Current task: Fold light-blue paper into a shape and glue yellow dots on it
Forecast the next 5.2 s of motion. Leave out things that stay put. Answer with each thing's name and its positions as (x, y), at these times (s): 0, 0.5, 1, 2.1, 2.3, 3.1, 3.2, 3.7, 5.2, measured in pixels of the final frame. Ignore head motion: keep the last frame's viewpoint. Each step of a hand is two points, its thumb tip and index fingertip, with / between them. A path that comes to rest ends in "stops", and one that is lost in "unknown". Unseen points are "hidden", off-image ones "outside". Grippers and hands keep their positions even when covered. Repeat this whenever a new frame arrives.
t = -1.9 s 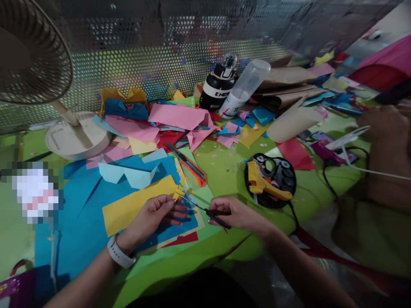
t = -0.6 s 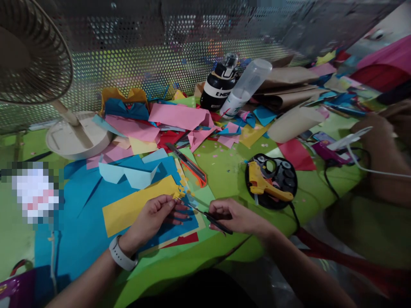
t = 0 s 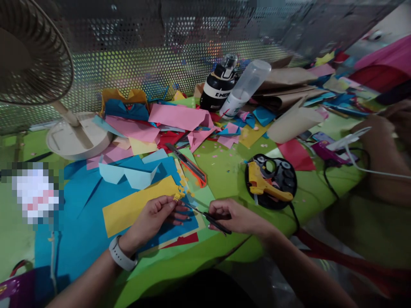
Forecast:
black-handled scissors: (209, 217) (208, 216) (209, 202) (213, 169) (212, 166) (205, 161) (205, 160) (210, 165) hidden
folded light-blue paper shape: (128, 175) (128, 175) (128, 175) (128, 175) (128, 175) (123, 165) (123, 157) (133, 153) (140, 163)
yellow hot glue gun: (263, 185) (263, 185) (263, 185) (263, 185) (263, 185) (263, 185) (263, 185) (251, 179) (175, 168)
left hand: (181, 201)/(184, 207) (181, 202)/(184, 208) (178, 200)/(180, 205) (97, 149)/(104, 152) (99, 148)/(101, 154) (103, 172)/(103, 169) (103, 167)/(103, 164) (108, 162)/(110, 162) (105, 176)/(115, 158)
right hand: (206, 231)/(213, 222) (207, 230)/(214, 222) (208, 211)/(214, 212) (218, 177)/(222, 180) (218, 174)/(222, 177) (193, 178)/(200, 176) (192, 180)/(198, 176) (263, 190)/(257, 175) (150, 194)/(161, 192)

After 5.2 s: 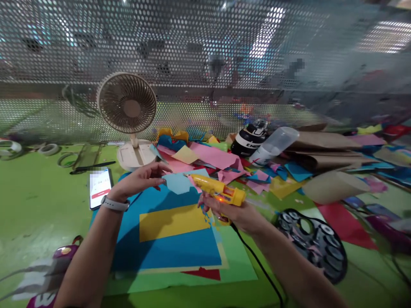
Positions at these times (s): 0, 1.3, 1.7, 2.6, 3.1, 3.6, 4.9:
folded light-blue paper shape: (184, 181) (194, 188) (194, 187) (192, 190) (192, 188) (194, 188) (178, 152)
yellow hot glue gun: (217, 189) (211, 200) (211, 200) hidden hidden (257, 202) hidden
left hand: (166, 182)/(173, 172) (174, 190)/(178, 182) (174, 191)/(179, 181) (173, 191)/(178, 182) (172, 191)/(178, 180) (172, 187)/(176, 179) (160, 161)/(159, 148)
right hand: (201, 200)/(203, 205) (194, 210)/(198, 209) (194, 210)/(200, 211) unknown

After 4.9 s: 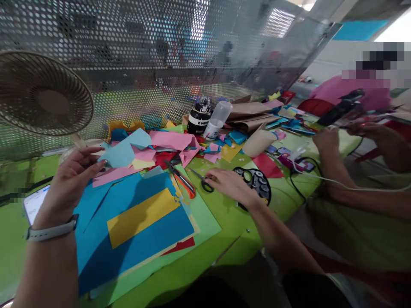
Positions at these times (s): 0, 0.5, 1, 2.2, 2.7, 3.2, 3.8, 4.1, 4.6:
folded light-blue paper shape: (126, 149) (127, 150) (129, 154) (151, 179) (157, 180) stops
metal tweezers: hidden hidden (173, 156) (202, 170) (202, 176) (193, 186) (198, 183) (197, 184) (194, 182)
left hand: (107, 164)/(104, 149) (110, 162)/(107, 150) (114, 164)/(112, 153) (139, 188)/(140, 177) (146, 196)/(145, 186) stops
right hand: (206, 179)/(205, 178) (176, 164)/(175, 163) (181, 156)/(177, 156) (195, 170)/(197, 176) (193, 178)/(193, 179) (189, 186)/(187, 188) (194, 184)/(189, 185) (189, 186)/(189, 188) (185, 183)/(186, 186)

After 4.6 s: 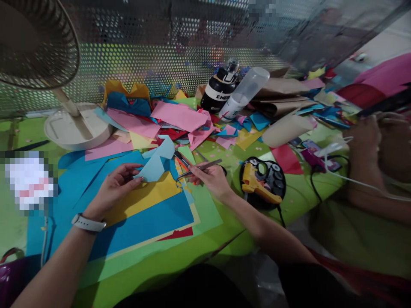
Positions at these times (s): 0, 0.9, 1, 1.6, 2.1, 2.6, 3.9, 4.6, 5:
folded light-blue paper shape: (157, 161) (159, 169) (158, 172) (152, 186) (160, 193) (163, 206) (165, 208) (160, 201) (161, 200)
metal tweezers: (200, 168) (202, 166) (201, 165) (170, 163) (171, 157) (166, 165) stops
tiny yellow paper dot: (177, 180) (178, 183) (177, 181) (146, 194) (146, 196) (143, 206) (143, 207) (139, 198) (139, 198)
left hand: (144, 180)/(143, 167) (141, 182)/(144, 168) (141, 184)/(144, 168) (139, 193)/(143, 178) (133, 195)/(138, 178) (139, 206)/(148, 189) (140, 209)/(149, 189) (136, 199)/(142, 181) (137, 199)/(142, 181)
right hand: (190, 168)/(189, 171) (195, 164)/(193, 169) (192, 164)/(191, 169) (160, 162)/(163, 167) (157, 159)/(163, 165) (151, 169)/(159, 174) (151, 171)/(159, 175) (155, 163)/(161, 170) (155, 163)/(160, 171)

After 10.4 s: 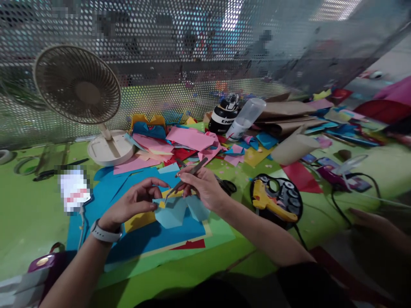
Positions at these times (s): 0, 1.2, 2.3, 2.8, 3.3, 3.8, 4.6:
metal tweezers: (187, 176) (186, 178) (187, 178) (187, 178) (187, 177) (199, 165) (191, 191)
left hand: (160, 206)/(166, 187) (161, 208)/(168, 190) (162, 209)/(170, 190) (162, 208)/(169, 190) (164, 207)/(170, 190) (162, 204)/(164, 170) (164, 197)/(166, 172)
right hand: (179, 175)/(178, 177) (178, 177)/(177, 179) (177, 177)/(178, 179) (178, 177)/(178, 179) (177, 177)/(177, 180) (190, 164)/(183, 165) (174, 196)/(171, 193)

